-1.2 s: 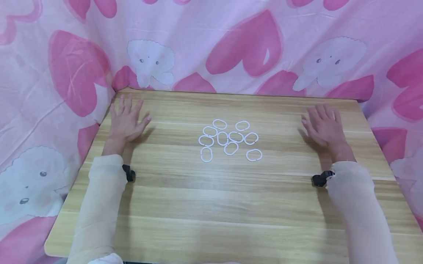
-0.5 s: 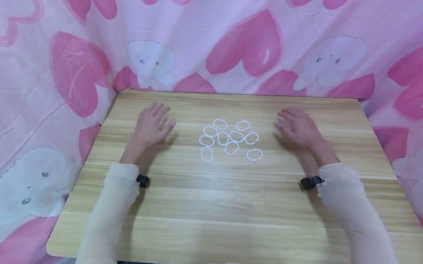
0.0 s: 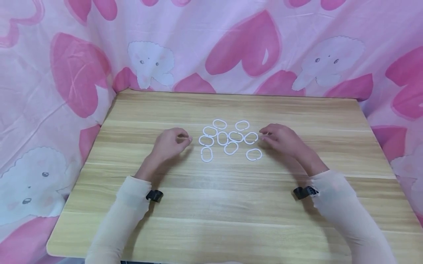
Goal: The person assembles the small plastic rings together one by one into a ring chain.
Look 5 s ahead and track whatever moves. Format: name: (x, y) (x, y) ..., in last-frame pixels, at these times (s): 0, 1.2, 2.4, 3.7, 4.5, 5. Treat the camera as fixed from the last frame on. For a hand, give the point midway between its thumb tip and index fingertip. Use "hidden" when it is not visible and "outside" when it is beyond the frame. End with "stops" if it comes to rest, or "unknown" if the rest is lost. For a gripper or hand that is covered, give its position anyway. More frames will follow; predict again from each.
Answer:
white plastic ring: (207, 154) (206, 155) (207, 148) (223, 151) (218, 156) (222, 159)
white plastic ring: (254, 155) (253, 154) (250, 146) (227, 143) (230, 148) (229, 149)
left hand: (190, 138) (202, 156) (205, 147) (221, 151) (214, 159) (219, 164)
right hand: (263, 135) (255, 149) (252, 141) (230, 140) (231, 144) (227, 144)

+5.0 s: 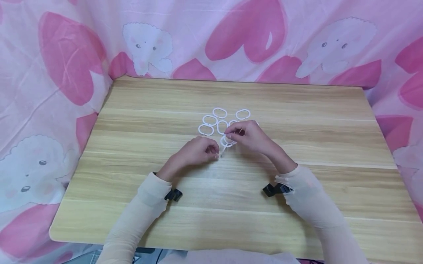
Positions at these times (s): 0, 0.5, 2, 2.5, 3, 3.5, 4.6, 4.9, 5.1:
white plastic ring: (221, 150) (224, 148) (216, 147) (215, 147) (215, 147) (216, 147) (217, 149) (216, 150) (212, 150)
white plastic ring: (229, 140) (226, 140) (218, 135) (218, 135) (218, 134) (219, 136) (219, 141) stops
white plastic ring: hidden hidden (232, 137) (233, 136) (233, 137) (231, 138) (230, 135) (225, 132) (224, 131)
left hand: (219, 156) (222, 139) (214, 138) (213, 137) (213, 138) (214, 139) (214, 145) stops
right hand: (227, 135) (225, 133) (234, 138) (232, 137) (232, 132) (230, 131) (230, 128) stops

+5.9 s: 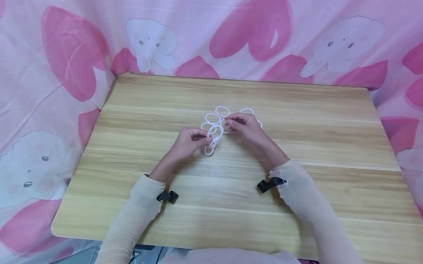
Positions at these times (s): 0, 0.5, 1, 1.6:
white plastic ring: (210, 149) (209, 150) (213, 153) (217, 157)
white plastic ring: (215, 141) (216, 141) (221, 147) (227, 155)
white plastic ring: (215, 133) (217, 134) (229, 139) (237, 150)
left hand: (212, 139) (212, 140) (223, 143) (231, 152)
right hand: (228, 120) (246, 109) (259, 119) (257, 122)

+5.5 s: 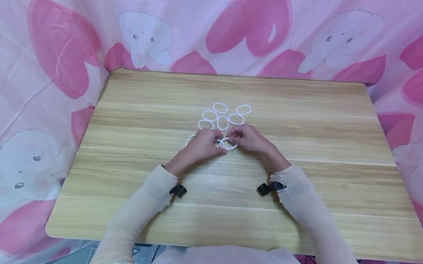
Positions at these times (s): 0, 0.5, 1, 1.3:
right hand: (229, 140) (225, 130) (209, 126) (207, 127)

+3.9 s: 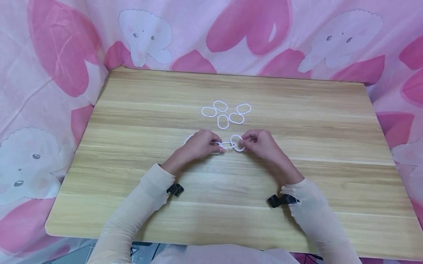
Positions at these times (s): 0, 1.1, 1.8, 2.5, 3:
left hand: (224, 149) (218, 147) (232, 139) stops
right hand: (241, 143) (239, 136) (239, 136) (249, 124) (250, 106)

